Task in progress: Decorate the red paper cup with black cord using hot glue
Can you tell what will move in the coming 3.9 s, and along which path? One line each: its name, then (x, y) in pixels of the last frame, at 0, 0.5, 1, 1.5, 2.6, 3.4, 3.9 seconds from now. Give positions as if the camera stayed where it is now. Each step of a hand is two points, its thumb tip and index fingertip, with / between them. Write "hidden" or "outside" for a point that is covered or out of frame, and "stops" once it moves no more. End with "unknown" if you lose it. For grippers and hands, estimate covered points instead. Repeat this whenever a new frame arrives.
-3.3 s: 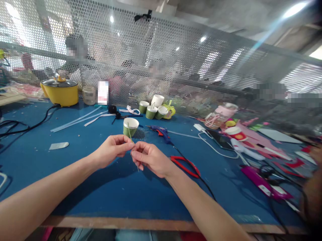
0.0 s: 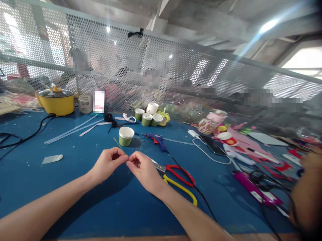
thin wire stem wrapped in green: (126, 157) (127, 157) (127, 158) (126, 156) (124, 155) (118, 152) (119, 155)
left hand: (130, 156)/(124, 161) (131, 156)/(126, 161) (130, 157)/(125, 162) (128, 155)/(122, 159) (127, 154)/(122, 159) (122, 152)/(117, 156) (121, 156)/(116, 159)
right hand: (127, 162)/(130, 164) (127, 163)/(130, 165) (125, 163)/(131, 167) (124, 163)/(128, 166) (124, 160)/(127, 163) (117, 157)/(120, 160) (121, 163)/(120, 166)

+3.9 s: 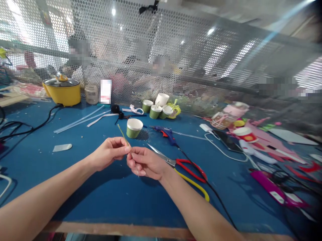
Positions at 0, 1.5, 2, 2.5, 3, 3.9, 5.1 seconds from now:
right hand: (132, 155)/(131, 159) (126, 153)/(130, 154) (126, 152)/(130, 154) (128, 153)/(129, 155) (125, 152)/(131, 154) (128, 150)/(131, 151) (126, 152)/(131, 154)

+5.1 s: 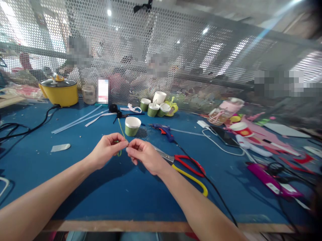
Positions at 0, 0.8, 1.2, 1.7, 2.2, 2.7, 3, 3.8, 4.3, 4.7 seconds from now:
thin wire stem wrapped in green: (125, 141) (125, 141) (126, 141) (126, 143) (126, 141) (126, 142) (127, 141) (131, 162) (129, 155) (129, 154)
left hand: (129, 142)/(124, 146) (130, 143)/(124, 146) (130, 142)/(125, 146) (131, 142)/(125, 147) (132, 142)/(125, 147) (133, 142)/(125, 147) (134, 141)/(126, 147) (136, 163)/(127, 163) (132, 157)/(127, 160) (131, 156)/(127, 159)

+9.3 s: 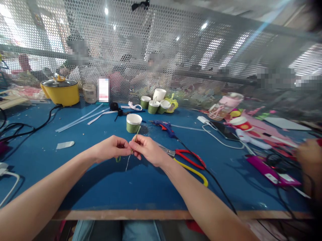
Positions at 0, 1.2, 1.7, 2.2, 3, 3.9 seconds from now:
thin wire stem wrapped in green: (132, 149) (131, 147) (132, 147) (132, 148) (131, 148) (113, 124)
green yarn bundle: (118, 159) (118, 159) (118, 159) (118, 159) (118, 159) (127, 168)
left hand: (133, 152)/(130, 155) (134, 152)/(130, 155) (133, 153)/(130, 155) (133, 153)/(132, 155) (133, 154)/(131, 156) (115, 120)/(111, 123)
right hand: (128, 142)/(132, 147) (127, 142)/(133, 147) (128, 141)/(133, 147) (127, 143)/(132, 147) (127, 145)/(131, 148) (124, 151)/(121, 155)

